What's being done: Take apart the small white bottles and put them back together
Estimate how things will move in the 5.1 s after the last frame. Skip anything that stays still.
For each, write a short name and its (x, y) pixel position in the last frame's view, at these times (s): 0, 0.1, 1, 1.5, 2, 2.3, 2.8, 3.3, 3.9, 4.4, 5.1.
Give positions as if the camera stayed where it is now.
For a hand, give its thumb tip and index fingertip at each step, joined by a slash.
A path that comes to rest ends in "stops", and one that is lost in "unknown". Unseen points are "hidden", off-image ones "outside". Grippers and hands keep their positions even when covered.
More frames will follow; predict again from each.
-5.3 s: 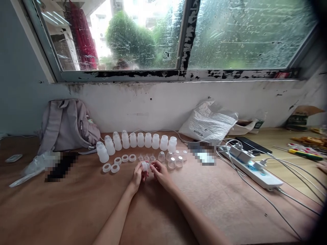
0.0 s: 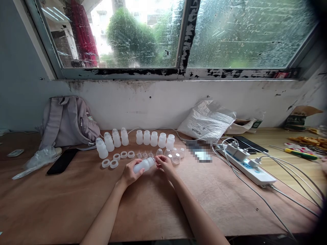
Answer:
small white bottle: (142, 167) (141, 167) (145, 166) (151, 170) (153, 170) (146, 165) (144, 165) (145, 166) (148, 174) (148, 177) (148, 165)
white screw ring with teat: (151, 162) (151, 163) (152, 159) (156, 160) (158, 160) (152, 159) (150, 159) (152, 160) (157, 171) (157, 175) (148, 157)
clear bottle cap: (169, 159) (169, 159) (169, 159) (169, 159) (169, 159) (168, 158) (165, 157) (158, 157) (162, 170) (162, 174) (148, 154)
left hand: (143, 169)/(143, 162) (143, 170)/(143, 163) (149, 170)/(147, 162) (155, 173)/(152, 163) (156, 174)/(154, 162) (148, 170)/(146, 159) (145, 169)/(144, 159) (147, 171)/(146, 161) (151, 181)/(152, 168) (149, 184)/(151, 171) (149, 169)/(146, 156)
right hand: (156, 157)/(156, 159) (155, 156)/(157, 161) (153, 159)/(152, 156) (154, 157)/(155, 157) (155, 158)/(157, 158) (165, 152)/(164, 152) (163, 153)/(164, 151) (162, 154)/(159, 152) (161, 154)/(156, 162) (154, 162)/(153, 168) (158, 156)/(154, 154)

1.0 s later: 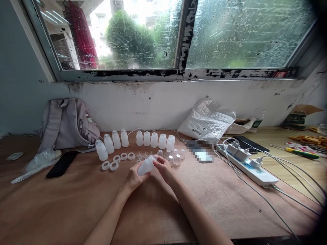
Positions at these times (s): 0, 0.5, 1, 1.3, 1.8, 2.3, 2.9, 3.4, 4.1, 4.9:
small white bottle: (145, 167) (151, 171) (153, 172) (146, 167) (144, 167) (145, 167) (149, 176) (148, 179) (149, 166) (150, 167)
white screw ring with teat: (152, 161) (157, 162) (158, 162) (153, 160) (150, 161) (152, 162) (158, 173) (158, 176) (148, 159) hidden
clear bottle cap: (170, 160) (170, 160) (170, 160) (168, 160) (166, 158) (158, 159) (163, 171) (163, 176) (148, 155) (149, 154)
left hand: (150, 172)/(147, 164) (156, 175)/(153, 165) (156, 176)/(155, 164) (149, 171)/(146, 160) (146, 171)/(145, 161) (148, 173)/(146, 163) (151, 183)/(152, 170) (150, 186)/(152, 173) (149, 171)/(146, 157) (153, 155)/(152, 152)
right hand: (154, 161)/(152, 157) (155, 159)/(155, 158) (155, 160)/(157, 160) (166, 153)/(164, 154) (164, 155)/(164, 153) (162, 155)/(159, 153) (161, 155)/(157, 164) (154, 164)/(154, 169) (158, 158)/(154, 156) (161, 157)/(160, 156)

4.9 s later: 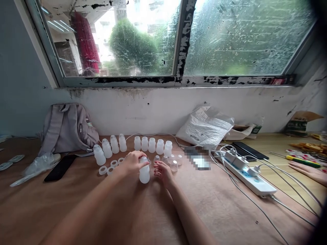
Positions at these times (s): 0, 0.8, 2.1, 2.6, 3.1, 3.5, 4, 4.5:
small white bottle: (145, 174) (130, 143) stops
clear bottle cap: (144, 161) hidden (128, 136) stops
white screw ring: (103, 170) (103, 170) (103, 170) (103, 170) (103, 170) (103, 170) (114, 170) (142, 165)
clear silicone teat: (142, 168) (142, 168) (142, 168) (142, 168) (142, 168) (142, 168) (142, 169) (155, 166)
left hand: (148, 161)/(147, 158) (133, 137)/(131, 135) unknown
right hand: (157, 163)/(156, 161) (161, 160)/(160, 159) (152, 168)/(152, 167) (153, 168)/(152, 167) (151, 168)/(151, 168) (140, 180)/(138, 172) (141, 177)/(140, 170) (156, 167)/(157, 166)

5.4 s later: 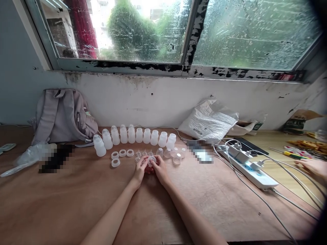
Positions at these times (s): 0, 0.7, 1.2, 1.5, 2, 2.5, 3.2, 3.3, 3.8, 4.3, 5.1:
small white bottle: (139, 135) (139, 135) (139, 135) (139, 135) (139, 135) (139, 135) (139, 135) (139, 135) (139, 135) (140, 143) (145, 157)
white screw ring: (150, 161) (151, 161) (151, 162) (152, 162) (153, 163) (153, 162) (147, 160) (142, 157) (129, 154) (132, 155) (136, 154)
clear silicone teat: (152, 159) (152, 160) (152, 161) (153, 161) (153, 161) (152, 162) (142, 160) (138, 157) (125, 154) (129, 155) (133, 154)
left hand: (149, 159)/(151, 157) (150, 160)/(152, 158) (152, 170)/(153, 158) (152, 171)/(153, 158) (152, 173)/(155, 158) (150, 168)/(154, 158) (143, 157)/(143, 156) (140, 155)/(138, 153) (127, 152)/(127, 151) (131, 153)/(131, 152) (133, 152)/(135, 153)
right hand: (151, 160)/(152, 159) (151, 160)/(152, 161) (152, 160)/(156, 162) (152, 161)/(156, 162) (153, 161)/(156, 162) (153, 161)/(155, 162) (149, 164)/(150, 158) (150, 162)/(151, 155) (142, 135)/(140, 130) (148, 142)/(148, 140) (145, 165)/(147, 156)

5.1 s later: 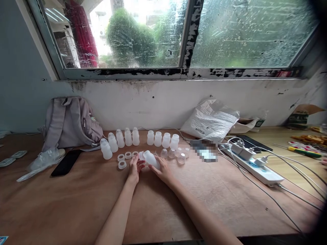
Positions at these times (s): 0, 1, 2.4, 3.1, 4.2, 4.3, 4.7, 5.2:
small white bottle: (150, 159) (155, 160) (155, 163) (154, 163) (153, 163) (153, 163) (154, 163) (149, 173)
white screw ring: (142, 156) (144, 158) (143, 159) (142, 159) (141, 159) (142, 159) (145, 157) (143, 166)
right hand: (151, 166)/(152, 158) (158, 165)/(156, 154) (157, 159)/(155, 162) (156, 161)/(154, 160) (154, 162)/(153, 159) (154, 163)/(154, 159) (157, 159)/(155, 161) (147, 174)/(148, 172)

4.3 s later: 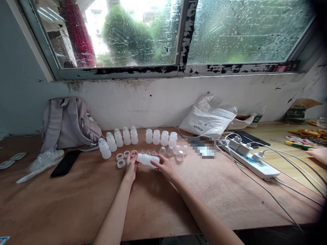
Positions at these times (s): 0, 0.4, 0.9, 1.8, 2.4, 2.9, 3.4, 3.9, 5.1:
small white bottle: (151, 161) (152, 161) (147, 171) (142, 165) (150, 172) (154, 175) (154, 175) (154, 176) (143, 137)
white screw ring: (140, 158) (143, 156) (141, 164) (138, 154) (152, 159) (157, 163) (157, 163) (156, 165) (146, 130)
clear silicone teat: (136, 157) (140, 153) (138, 152) (136, 149) (154, 153) (159, 156) (158, 157) hidden hidden
clear bottle cap: (162, 151) (162, 151) (162, 151) (162, 151) (164, 152) (161, 152) (159, 156) (157, 160) (147, 127)
left hand: (136, 153)/(135, 152) (140, 154)/(140, 151) (141, 158)/(141, 158) (137, 154)/(143, 154) (159, 170)/(154, 164) (163, 174)/(160, 166) (163, 173)/(160, 166) (162, 174)/(159, 167) (129, 155)/(130, 155)
right hand: (152, 161)/(152, 157) (154, 157)/(153, 159) (145, 172)/(146, 170) (163, 157)/(163, 148) (168, 149)/(168, 150) (164, 150)/(165, 150) (159, 153)/(162, 154) (156, 156)/(155, 153) (146, 128)/(146, 122)

